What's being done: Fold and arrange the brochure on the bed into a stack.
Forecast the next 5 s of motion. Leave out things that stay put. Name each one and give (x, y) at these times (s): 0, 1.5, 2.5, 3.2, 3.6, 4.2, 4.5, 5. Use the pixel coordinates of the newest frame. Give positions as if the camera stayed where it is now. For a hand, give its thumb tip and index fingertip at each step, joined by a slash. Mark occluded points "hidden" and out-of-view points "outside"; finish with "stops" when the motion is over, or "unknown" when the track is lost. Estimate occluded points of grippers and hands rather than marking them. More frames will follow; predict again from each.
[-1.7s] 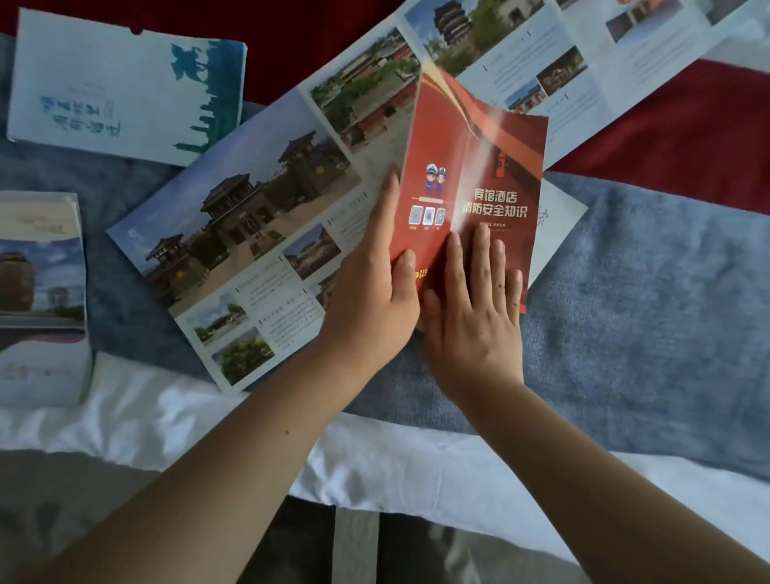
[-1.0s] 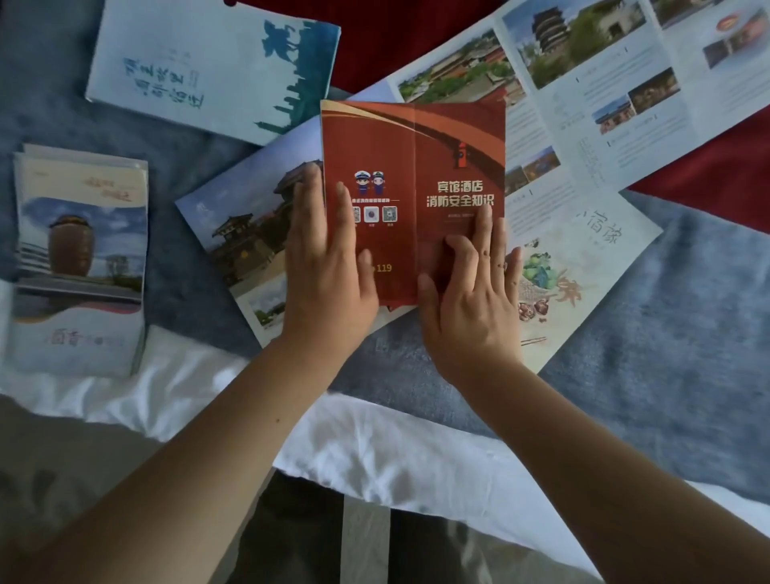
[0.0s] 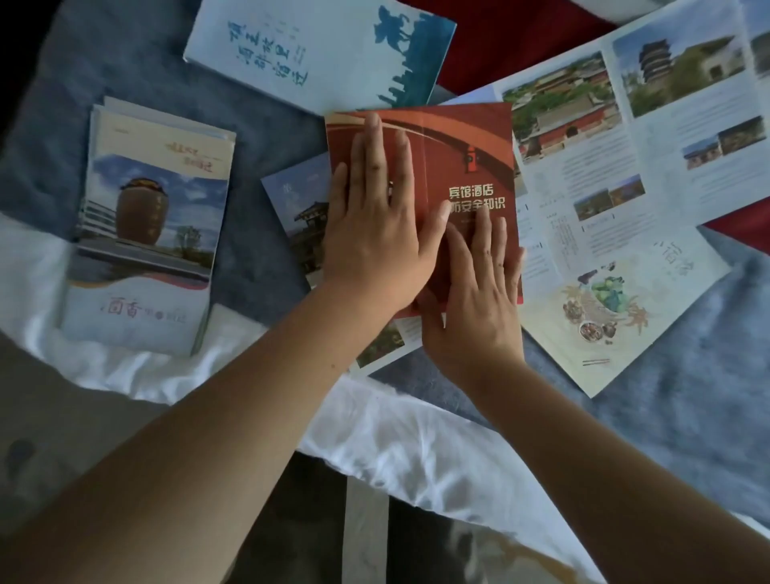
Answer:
red fire safety brochure: (426, 199) (390, 226) (384, 269) (372, 269) (389, 212) (350, 256) (346, 246) (212, 212)
left hand: (443, 197)/(390, 131) (373, 188)/(309, 128) (430, 275)/(371, 202) (433, 283)/(321, 191) (380, 220)/(377, 178) (340, 251)/(326, 198) (332, 252)/(302, 192) (141, 197)/(170, 155)
right hand: (424, 283)/(461, 220) (373, 258)/(444, 197) (367, 355)/(379, 265) (374, 347)/(435, 246) (374, 338)/(376, 240) (359, 312)/(370, 253) (324, 315)/(376, 235) (200, 288)/(206, 211)

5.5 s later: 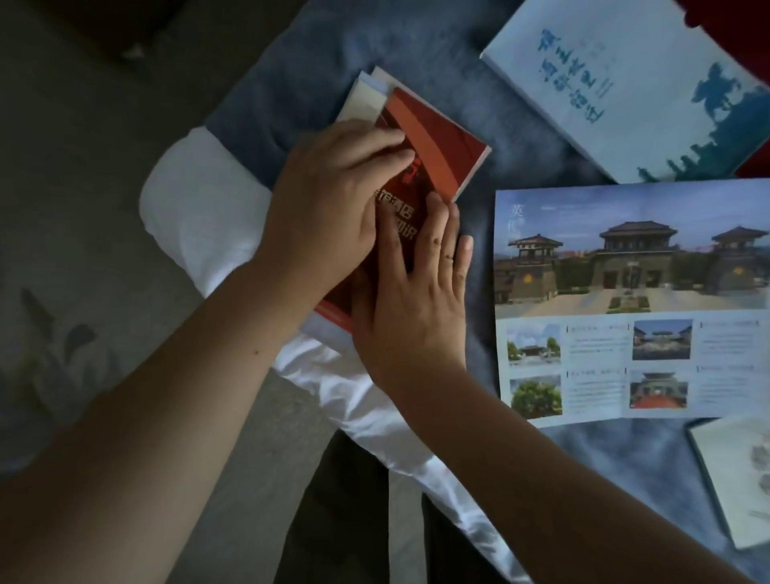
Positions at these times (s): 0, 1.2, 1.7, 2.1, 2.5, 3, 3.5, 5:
red fire safety brochure: (399, 205) (354, 216) stops
long fold-out photo brochure: (638, 301) (768, 292) outside (767, 435) outside outside outside outside
left hand: (369, 174)/(400, 147) (574, 311)/(537, 228) (693, 369)/(635, 261) (671, 376)/(641, 253) (721, 414)/outside (713, 489)/outside (760, 523)/outside outside
right hand: (364, 267)/(394, 202) (659, 353)/(699, 296) (669, 487)/(717, 435) (682, 490)/(723, 435) (696, 480)/(758, 432) outside outside outside

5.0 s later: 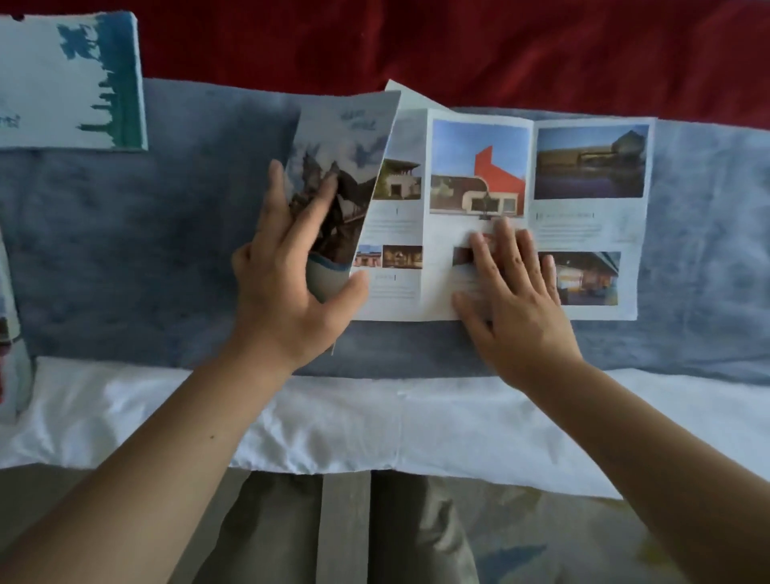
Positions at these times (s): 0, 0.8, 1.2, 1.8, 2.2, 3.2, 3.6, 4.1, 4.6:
long fold-out photo brochure: (463, 217) (477, 227) (380, 234) (497, 246) (507, 251) (439, 238) (143, 256) outside outside
left hand: (364, 267)/(328, 175) (422, 282)/(350, 177) (337, 288)/(256, 188) (496, 315)/(470, 206) (522, 287)/(488, 230) (398, 246)/(391, 202) (147, 251)/(156, 205) outside outside
right hand: (460, 294)/(481, 232) (481, 297)/(516, 239) (443, 300)/(462, 244) (498, 303)/(540, 246) (557, 317)/(562, 253) (437, 299)/(446, 241) (243, 309)/(246, 239) outside outside

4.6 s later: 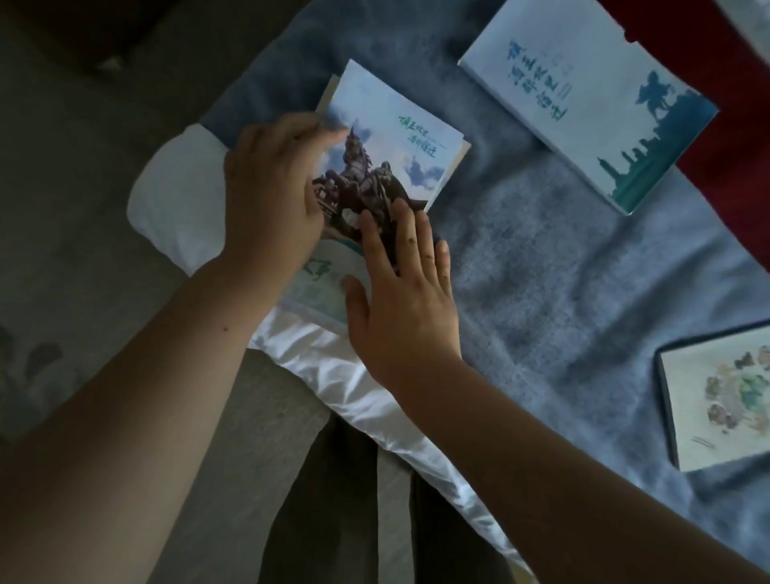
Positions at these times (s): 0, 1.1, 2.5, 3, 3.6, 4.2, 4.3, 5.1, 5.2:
white and teal brochure sleeve: (587, 96) (587, 96) (579, 80) (617, 221) (591, 266) (592, 263) (590, 261) (580, 251) (581, 251)
cream food booklet: (724, 397) (724, 397) (766, 345) (763, 352) (754, 344) (722, 331) (725, 332) (708, 325) (707, 326)
left hand: (302, 166)/(332, 126) (461, 251)/(489, 198) (742, 160)/(702, 58) (650, 332)/(659, 324) (614, 397)/(617, 358) (612, 372)/(603, 301) (609, 368)/(597, 299) (597, 364)/(587, 291) (601, 362)/(586, 291)
right hand: (349, 272)/(372, 207) (488, 339)/(486, 277) (698, 351)/outside (678, 351)/outside (679, 379)/(740, 320) (657, 394)/(738, 351) (639, 403)/(718, 359) (710, 386)/outside (718, 387)/outside

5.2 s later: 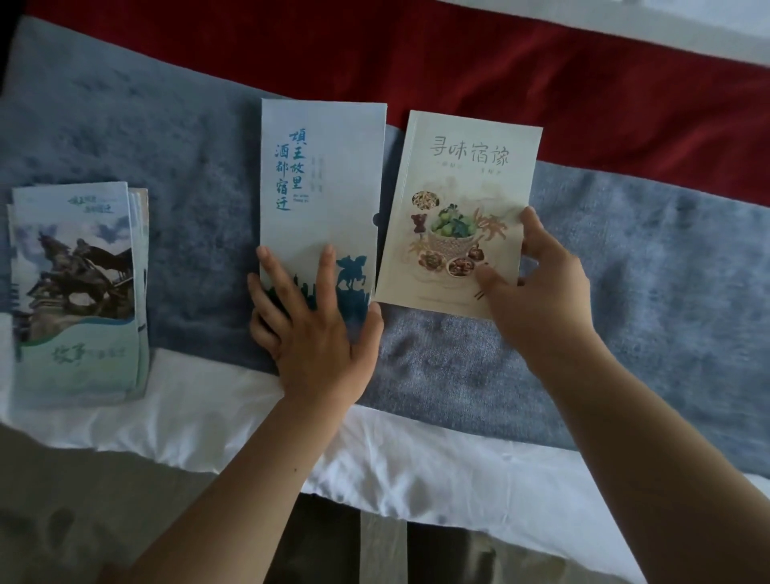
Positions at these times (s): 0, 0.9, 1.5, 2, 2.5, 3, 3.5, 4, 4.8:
white and teal brochure sleeve: (321, 214) (317, 209) (336, 201) (297, 195) (53, 249) (43, 273) (78, 260) (66, 270) (100, 291)
cream food booklet: (458, 216) (439, 220) (401, 178) (357, 166) (119, 218) (88, 227) (115, 221) (95, 210) (104, 205)
brochure pile with jar cover: (143, 291) (143, 291) (143, 291) (143, 291) (143, 291) (143, 291) (143, 291) (109, 214) (151, 414)
left hand: (371, 302)/(323, 249) (389, 317)/(337, 251) (384, 310)/(329, 233) (312, 270)/(294, 212) (112, 350)/(56, 284) (77, 379)/(46, 306) (78, 310)/(68, 250) (81, 308)/(14, 257) (52, 278)/outside
right hand: (480, 267)/(528, 201) (461, 298)/(465, 239) (406, 269)/(393, 204) (311, 287)/(307, 210) (111, 364)/(58, 309) (80, 365)/(48, 296) (87, 321)/(103, 244) (84, 318)/(131, 227) (86, 310)/(126, 208)

